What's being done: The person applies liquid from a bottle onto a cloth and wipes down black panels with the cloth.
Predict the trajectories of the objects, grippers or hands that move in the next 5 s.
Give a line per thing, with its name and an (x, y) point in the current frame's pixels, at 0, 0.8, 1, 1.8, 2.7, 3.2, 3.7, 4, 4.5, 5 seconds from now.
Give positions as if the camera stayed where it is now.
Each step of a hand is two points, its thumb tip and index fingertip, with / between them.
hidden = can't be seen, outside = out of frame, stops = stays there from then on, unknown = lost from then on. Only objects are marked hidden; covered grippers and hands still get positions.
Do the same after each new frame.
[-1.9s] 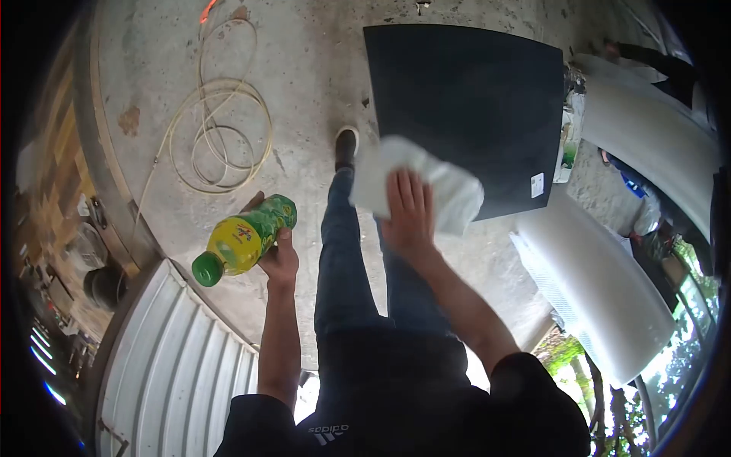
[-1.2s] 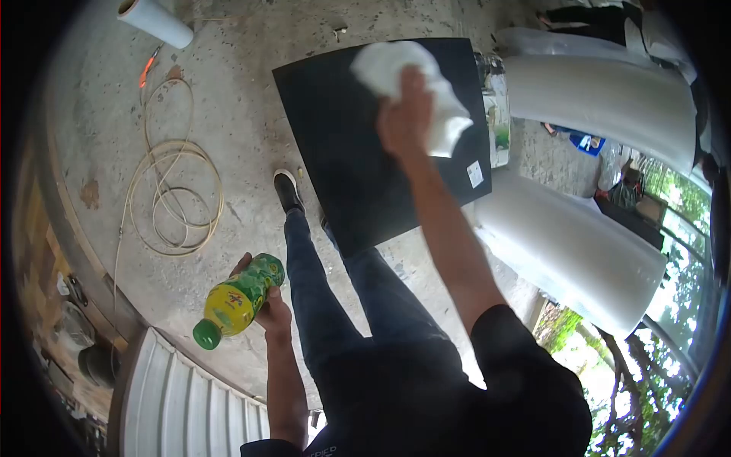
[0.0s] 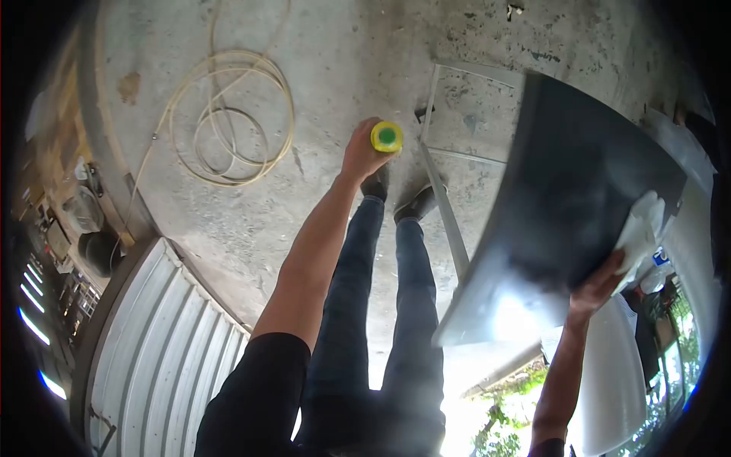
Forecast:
green and yellow plastic bottle: (385, 137) (409, 107) stops
white cloth: (640, 234) (643, 247) (638, 242) (588, 240) (641, 260) (612, 308) (543, 327) (558, 330) stops
black panel with white label: (565, 206) (565, 206) (565, 206) (566, 220) (556, 211) (549, 193) (608, 294) stops
left hand: (396, 148)/(383, 120) (391, 120)/(391, 91) (379, 114)/(364, 88) (444, 263)/(440, 238) (452, 269)/(442, 230) (459, 278)/(432, 227) (575, 328)/(587, 321) (602, 306)/(609, 300) stops
right hand: (598, 258)/(623, 251) (581, 264)/(618, 264) (590, 253)/(628, 251) (515, 257)/(589, 203) (628, 245)/(666, 235) (593, 312)/(618, 309) (542, 337)/(552, 325) (569, 330)/(562, 314) stops

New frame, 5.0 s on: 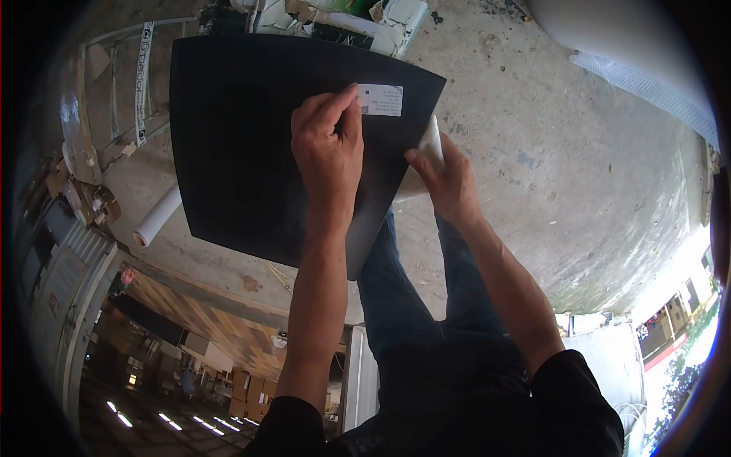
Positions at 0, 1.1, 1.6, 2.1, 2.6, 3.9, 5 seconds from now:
white cloth: (425, 154) (438, 159) (378, 148) (326, 158) (209, 192) (244, 202) (197, 120)
black panel with white label: (291, 146) (291, 145) (291, 145) (289, 162) (265, 186) (261, 188) (279, 163)
left hand: (357, 104)/(356, 90) (312, 168)/(300, 144) (318, 251)/(289, 221) (281, 264)/(290, 242) (272, 283)/(281, 250) (270, 276)/(288, 241) (272, 263)/(292, 234)
right hand: (409, 152)/(416, 137) (446, 193)/(445, 168) (357, 209)/(358, 157) (289, 203)/(265, 169) (208, 217)/(184, 201) (224, 209)/(215, 162) (192, 137)/(177, 102)

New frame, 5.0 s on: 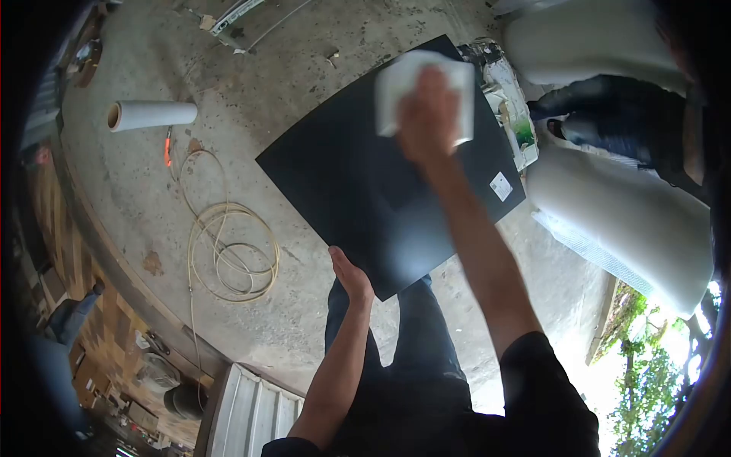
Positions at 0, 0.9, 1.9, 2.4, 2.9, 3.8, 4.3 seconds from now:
white cloth: (425, 97) (474, 128) (474, 140) (442, 63) (319, 181) (433, 226) (455, 81)
right hand: (403, 97)/(424, 69) (454, 131)/(467, 102) (451, 149)/(467, 120) (425, 66)/(443, 39) (308, 210)/(300, 173) (422, 249)/(417, 219) (442, 84)/(453, 54)

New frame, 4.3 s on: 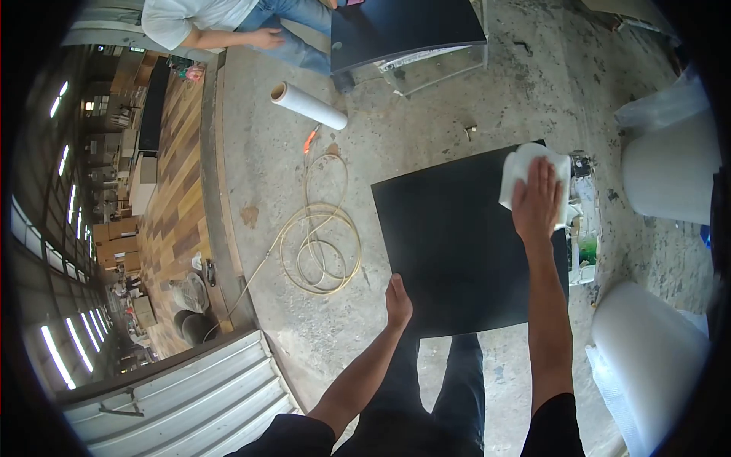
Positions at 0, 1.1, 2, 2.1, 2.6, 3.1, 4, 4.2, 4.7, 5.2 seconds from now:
white cloth: (535, 183) (569, 296) (417, 327) (420, 327) (399, 356) (456, 316) (568, 268) (550, 180) (522, 187) (415, 205)
left hand: (394, 274)/(404, 275) (392, 272)/(396, 268) (402, 279)/(410, 276) (404, 278)/(413, 275) (393, 271)/(398, 266) (411, 269)/(403, 258) (414, 269)/(404, 260) stops
right hand: (523, 182)/(539, 159) (560, 293)/(582, 290) (401, 331)/(430, 339) (404, 333)/(432, 337) (402, 367)/(414, 355) (433, 324)/(452, 308) (554, 268)/(575, 252) (538, 178)/(551, 158) (509, 203)/(514, 176) (408, 227)/(398, 205)

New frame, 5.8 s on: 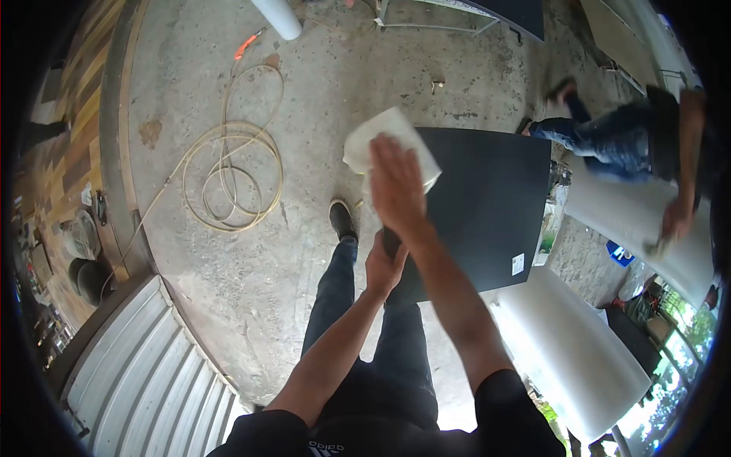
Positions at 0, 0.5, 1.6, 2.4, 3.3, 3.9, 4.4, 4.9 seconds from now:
white cloth: (392, 151) (390, 146) (547, 174) (497, 209) (517, 230) (493, 207) (533, 198) (482, 262)
black panel with white label: (466, 210) (462, 209) (465, 217) (466, 219) (468, 224) (456, 212) stops
left hand: (408, 243)/(391, 233) (411, 245)/(392, 234) (413, 242)/(386, 228) (409, 238)/(391, 224) (402, 236)/(394, 231) (386, 230)/(371, 217) (377, 230)/(375, 220) (382, 230)/(378, 219)
right hand: (373, 175)/(375, 143) (364, 164)/(372, 133) (537, 157)/(542, 149) (472, 218)/(490, 199) (496, 233)/(518, 219) (469, 217)/(488, 198) (521, 194)/(534, 181) (463, 275)/(477, 254)

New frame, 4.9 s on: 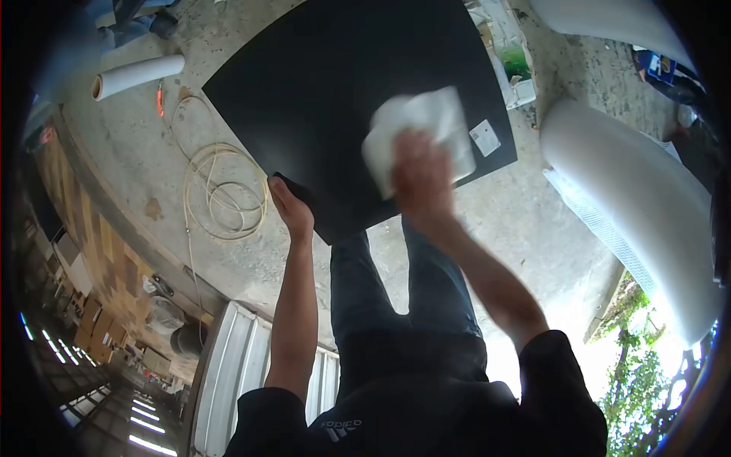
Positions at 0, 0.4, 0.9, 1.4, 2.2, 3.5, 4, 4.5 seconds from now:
white cloth: (418, 139) (423, 133) (408, 154) (519, 214) (500, 180) hidden hidden hidden
black panel with white label: (360, 105) (362, 111) (363, 109) (371, 96) (374, 90) outside outside hidden
left hand: (270, 180)/(279, 166) (269, 181)/(275, 167) (269, 176)/(277, 164) (272, 175)/(278, 162) (203, 84)/(230, 72) outside outside/(218, 452) unknown
right hand: (401, 170)/(402, 134) (399, 158)/(410, 125) (385, 186)/(385, 152) (537, 232)/(541, 208) (522, 150)/(503, 148) unknown

